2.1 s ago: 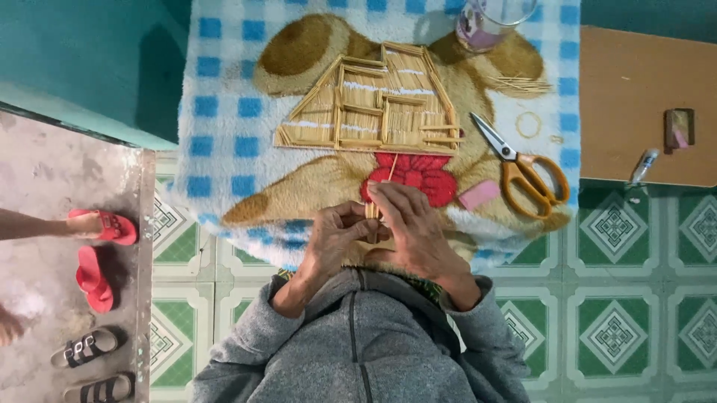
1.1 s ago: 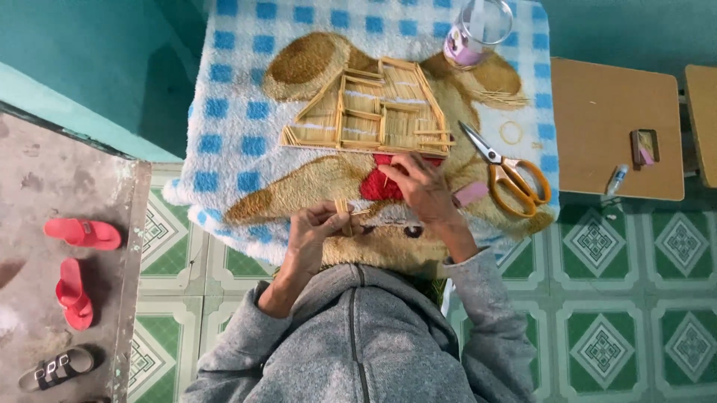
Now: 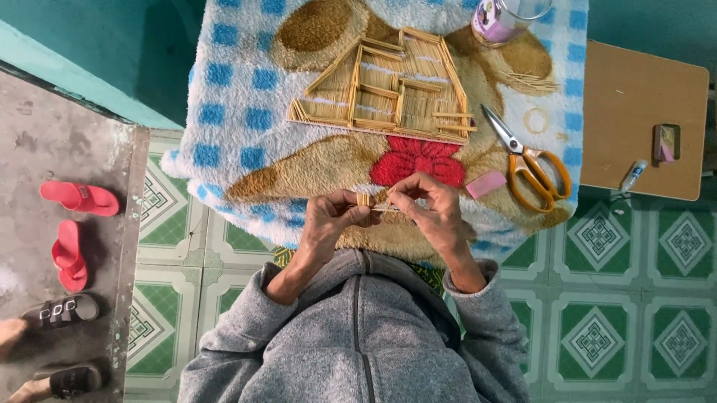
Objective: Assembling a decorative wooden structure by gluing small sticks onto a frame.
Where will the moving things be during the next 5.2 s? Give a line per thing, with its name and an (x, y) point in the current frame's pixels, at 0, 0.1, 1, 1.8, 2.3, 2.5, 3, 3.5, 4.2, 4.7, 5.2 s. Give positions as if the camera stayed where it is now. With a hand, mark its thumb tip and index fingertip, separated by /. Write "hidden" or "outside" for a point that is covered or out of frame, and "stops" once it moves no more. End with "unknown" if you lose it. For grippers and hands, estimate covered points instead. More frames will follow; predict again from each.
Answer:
small bundle of wooden sticks: (364, 203) (365, 204) (368, 200) (368, 200) (367, 200) (368, 199) (367, 197) (369, 186) (375, 170) (386, 176) (387, 204)
thin wooden stick: hidden hidden hidden hidden hidden hidden hidden hidden hidden (549, 63) (419, 202)
left hand: (375, 208)/(373, 205) (377, 207)/(376, 204) (374, 207)/(373, 205) (377, 208)/(377, 207) (377, 207)/(376, 205) (377, 207)/(376, 204) (376, 203)/(373, 201) (377, 189)/(375, 190) (378, 171)/(375, 172) (388, 174)/(385, 181) (386, 201)/(392, 202)
right hand: (390, 196)/(392, 195) (383, 199)/(386, 198) (374, 198)/(381, 195) (366, 200)/(371, 191) (379, 209)/(384, 204) (376, 206)/(383, 204) (380, 201)/(383, 201) (510, 117)/(510, 116) (518, 67)/(518, 70) (558, 54)/(572, 39) (439, 227)/(439, 233)

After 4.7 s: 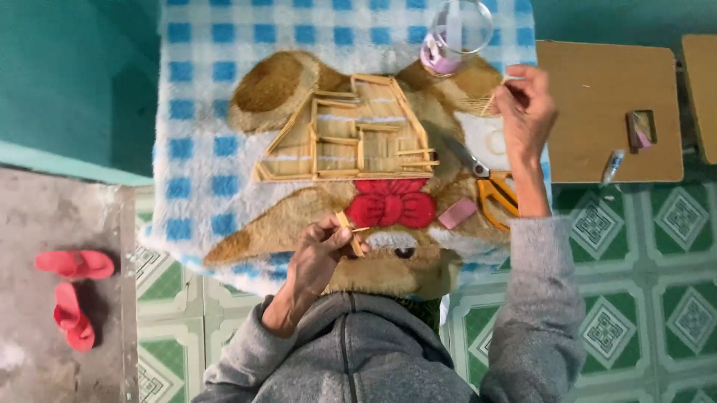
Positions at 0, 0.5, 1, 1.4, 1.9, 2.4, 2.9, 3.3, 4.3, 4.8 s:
small bundle of wooden sticks: (350, 232) (355, 259) (353, 257) (348, 249) (347, 247) (343, 243) stops
thin wooden stick: (492, 98) (381, 260) (371, 266) (362, 251) hidden hidden hidden hidden hidden hidden
left hand: (351, 230)/(350, 237) (353, 257)/(360, 255) (353, 256)/(351, 255) (356, 250)/(354, 251) (354, 247)/(352, 248) (353, 242)/(350, 245) (348, 241)/(345, 247) (359, 241)/(354, 246) (351, 234)/(348, 238) (353, 242)/(349, 243)
right hand: (499, 90)/(509, 75) (404, 281)/(405, 289) (379, 271)/(379, 268) (371, 257)/(372, 255) (360, 257)/(365, 255) (357, 254)/(362, 252) (358, 257)/(370, 241) (364, 248)/(369, 245) (363, 264)/(372, 233) (419, 222)/(422, 198)

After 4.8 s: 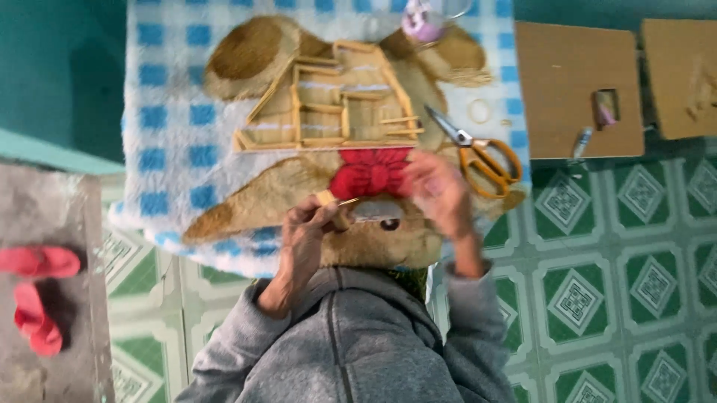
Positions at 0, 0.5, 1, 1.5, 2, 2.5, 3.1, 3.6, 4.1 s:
small bundle of wooden sticks: (332, 207) (334, 209) (336, 210) (339, 209) (339, 209) (339, 210) (336, 209) (342, 220) (344, 218)
thin wooden stick: hidden hidden hidden hidden hidden (463, 70) (459, 86) (363, 200) (352, 214)
left hand: (341, 207)/(336, 209) (336, 208)/(332, 211) (335, 208)/(331, 208) (336, 209)/(333, 212) (337, 209)/(332, 212) (337, 209)/(330, 210) (342, 212)/(339, 219) (350, 221)/(345, 223) (361, 219)/(353, 222)
right hand: (407, 181)/(409, 158) (475, 82)/(479, 86) (476, 80)/(481, 86) (475, 93)/(476, 88) (477, 82)/(476, 80) (478, 69)/(474, 66) (457, 98)/(468, 89) (364, 201)/(365, 187) (345, 212)/(347, 205)

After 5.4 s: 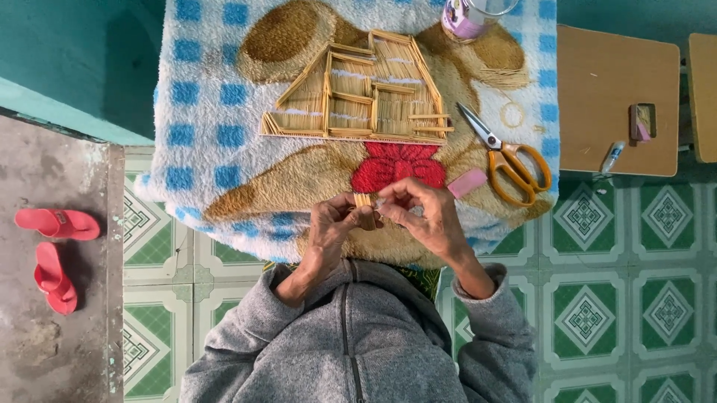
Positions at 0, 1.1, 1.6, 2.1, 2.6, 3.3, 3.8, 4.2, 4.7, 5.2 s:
thin wooden stick: hidden hidden hidden hidden hidden (499, 69) (441, 143) (385, 193) (399, 194) (372, 208)
left hand: (374, 205)/(369, 214) (373, 206)/(373, 203) (377, 201)/(374, 202) (363, 197)/(363, 200) (367, 201)/(365, 203) (364, 198)/(363, 198) (366, 198)/(362, 200) (364, 200)/(360, 201) (366, 204)/(360, 205) (381, 206)/(374, 210)
right hand: (380, 211)/(381, 200) (362, 212)/(365, 211) (365, 208)/(365, 213) (374, 208)/(371, 208) (537, 96)/(533, 98) (499, 82)/(512, 93) (440, 151)/(440, 122) (380, 183)/(381, 172) (394, 180)/(397, 175) (367, 198)/(372, 195)

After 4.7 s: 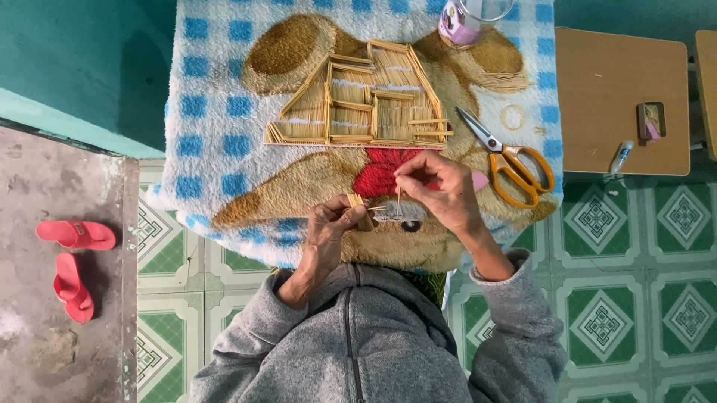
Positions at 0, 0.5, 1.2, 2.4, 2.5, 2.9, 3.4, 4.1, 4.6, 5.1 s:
small bundle of wooden sticks: (360, 209) (366, 210) (355, 203) (353, 201) (355, 202) (370, 220) (379, 198) (377, 176) stops
thin wooden stick: (399, 197) (373, 211) hidden hidden hidden hidden hidden hidden hidden hidden
left hand: (367, 207)/(362, 209) (382, 209)/(375, 213) (359, 199)/(356, 202) (359, 198)/(358, 200) (364, 202)/(361, 207) (377, 228)/(374, 226) (384, 215)/(375, 197) (388, 195)/(376, 183) (377, 182)/(371, 169) (361, 177)/(359, 171)
right hand: (394, 183)/(396, 178) (368, 202)/(373, 198) (397, 198)/(390, 193) (370, 204)/(374, 192) (369, 208)/(373, 199) (379, 226)/(384, 227) (384, 203)/(390, 205) (384, 182)/(386, 185) (387, 175)/(388, 178) (383, 174)/(385, 177)

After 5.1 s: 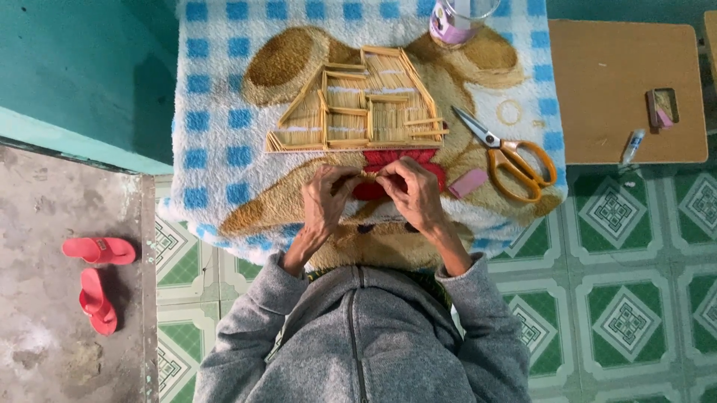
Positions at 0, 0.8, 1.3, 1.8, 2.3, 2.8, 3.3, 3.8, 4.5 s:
small bundle of wooden sticks: (370, 175) (370, 181) (370, 185) (360, 189) (370, 194) (371, 201) stops
orange-handled scissors: (504, 152) (504, 152) (504, 152) (505, 152) (507, 164) (445, 202) (441, 204) stops
left hand: (359, 179)/(357, 174) (380, 195)/(373, 183) (381, 193)/(374, 192) (371, 191)/(367, 191) (379, 201)/(374, 201) (383, 209)/(377, 208) stops
right hand: (380, 175)/(382, 178) (379, 185)/(385, 187) (379, 192)/(382, 194) (518, 180)/(532, 163) (525, 199)/(537, 176) (474, 223)/(474, 201) (471, 224)/(469, 205) (469, 223)/(467, 204) (467, 230)/(464, 208)

